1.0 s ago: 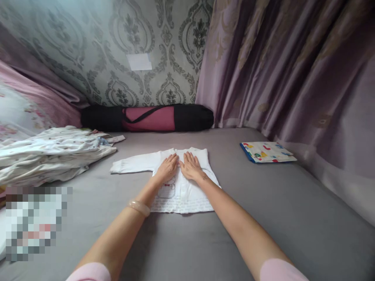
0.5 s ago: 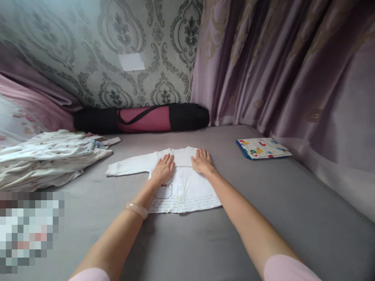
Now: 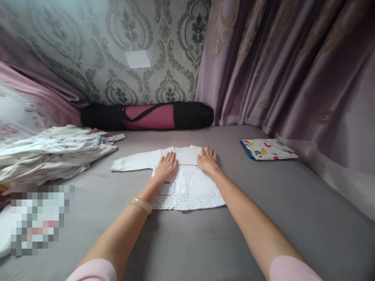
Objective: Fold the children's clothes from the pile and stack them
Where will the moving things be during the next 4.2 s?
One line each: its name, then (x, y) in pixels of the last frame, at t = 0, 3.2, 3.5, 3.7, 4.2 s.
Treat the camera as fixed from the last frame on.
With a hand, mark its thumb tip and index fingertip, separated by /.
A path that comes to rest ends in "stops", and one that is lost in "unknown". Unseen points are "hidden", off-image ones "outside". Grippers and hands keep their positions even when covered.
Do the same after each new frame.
left hand: (177, 161)/(174, 154) (175, 136)/(176, 140) (158, 148)/(161, 145) (158, 158)/(162, 150) (158, 155)/(158, 148)
right hand: (199, 156)/(202, 148) (192, 147)/(186, 150) (189, 148)/(186, 150) (190, 154)/(188, 149) (192, 151)/(191, 144)

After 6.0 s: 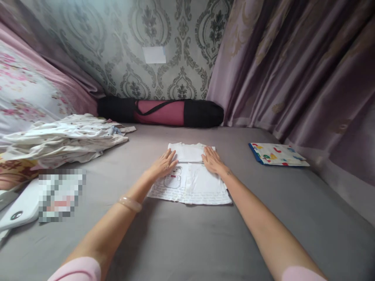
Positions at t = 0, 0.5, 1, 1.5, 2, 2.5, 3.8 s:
left hand: (177, 161)/(174, 152) (169, 173)/(169, 161) (167, 172)/(166, 162) (165, 171)/(164, 165) (165, 172)/(168, 164) (165, 172)/(168, 166) (154, 191)/(149, 194)
right hand: (203, 155)/(205, 147) (191, 157)/(190, 150) (176, 156)/(176, 149) (164, 153)/(166, 145) (180, 155)/(181, 148) (195, 152)/(198, 146) (231, 207)/(222, 200)

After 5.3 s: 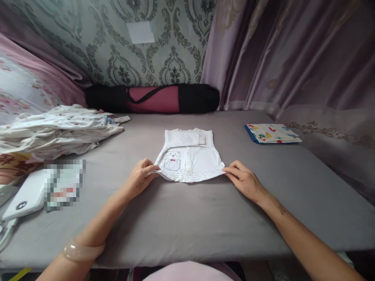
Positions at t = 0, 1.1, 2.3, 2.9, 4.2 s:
white long-sleeved baby shirt: (189, 155) (190, 137) stops
left hand: (156, 172)/(160, 169) (165, 130)/(166, 130) (165, 140)/(164, 145) (186, 140)/(188, 137) (169, 139)/(168, 134)
right hand: (227, 173)/(222, 171) (217, 129)/(214, 128) (215, 143)/(214, 142) (191, 139)/(188, 135) (210, 136)/(212, 131)

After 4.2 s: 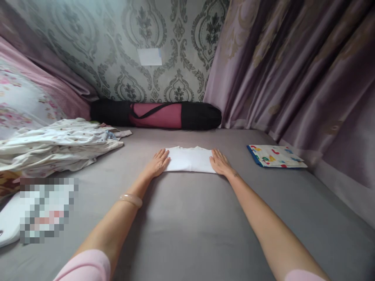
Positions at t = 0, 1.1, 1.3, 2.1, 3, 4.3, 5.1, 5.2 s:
left hand: (169, 158)/(168, 151) (173, 163)/(170, 155) (172, 162)/(169, 155) (169, 160)/(168, 155) (160, 156)/(161, 152) (170, 161)/(172, 155) stops
right hand: (211, 157)/(213, 150) (203, 158)/(207, 151) (201, 156)/(203, 150) (182, 155)/(180, 149) (165, 155)/(165, 150) (175, 158)/(176, 151) (197, 158)/(199, 151) (199, 157)/(200, 151)

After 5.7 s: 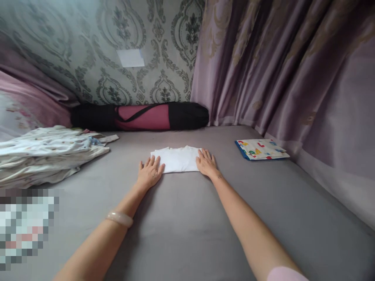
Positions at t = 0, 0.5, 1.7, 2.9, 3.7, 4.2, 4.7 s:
white long-sleeved baby shirt: (180, 160) (180, 160) hidden (179, 169) stops
left hand: (163, 166)/(160, 158) (159, 159)/(162, 157) (182, 157)/(183, 153) (194, 171)/(194, 159) (166, 166)/(168, 170) (166, 171)/(166, 173) (164, 169)/(165, 166)
right hand: (198, 158)/(199, 151) (205, 155)/(209, 156) unknown

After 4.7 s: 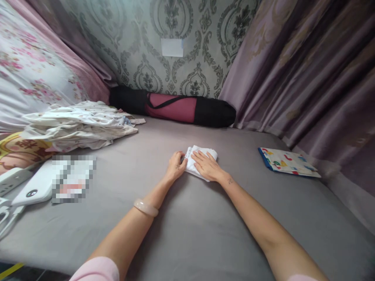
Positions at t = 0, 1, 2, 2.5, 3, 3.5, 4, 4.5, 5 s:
white long-sleeved baby shirt: (201, 162) (200, 162) (203, 161) (191, 148) (199, 159) stops
left hand: (186, 159)/(187, 156) (191, 153)/(186, 160) (204, 155)/(198, 153) (195, 143)/(194, 138) (210, 150)/(207, 145) (221, 167)/(216, 157) (197, 155)/(193, 147) (178, 149)/(179, 146) (181, 153)/(182, 149)
right hand: (196, 163)/(191, 154) (206, 162)/(202, 152) (232, 151)/(222, 148) (234, 152)/(225, 151) (234, 152)/(223, 150) (234, 152)/(221, 151) (231, 152)/(220, 152) (191, 154)/(189, 146) (192, 150)/(190, 145)

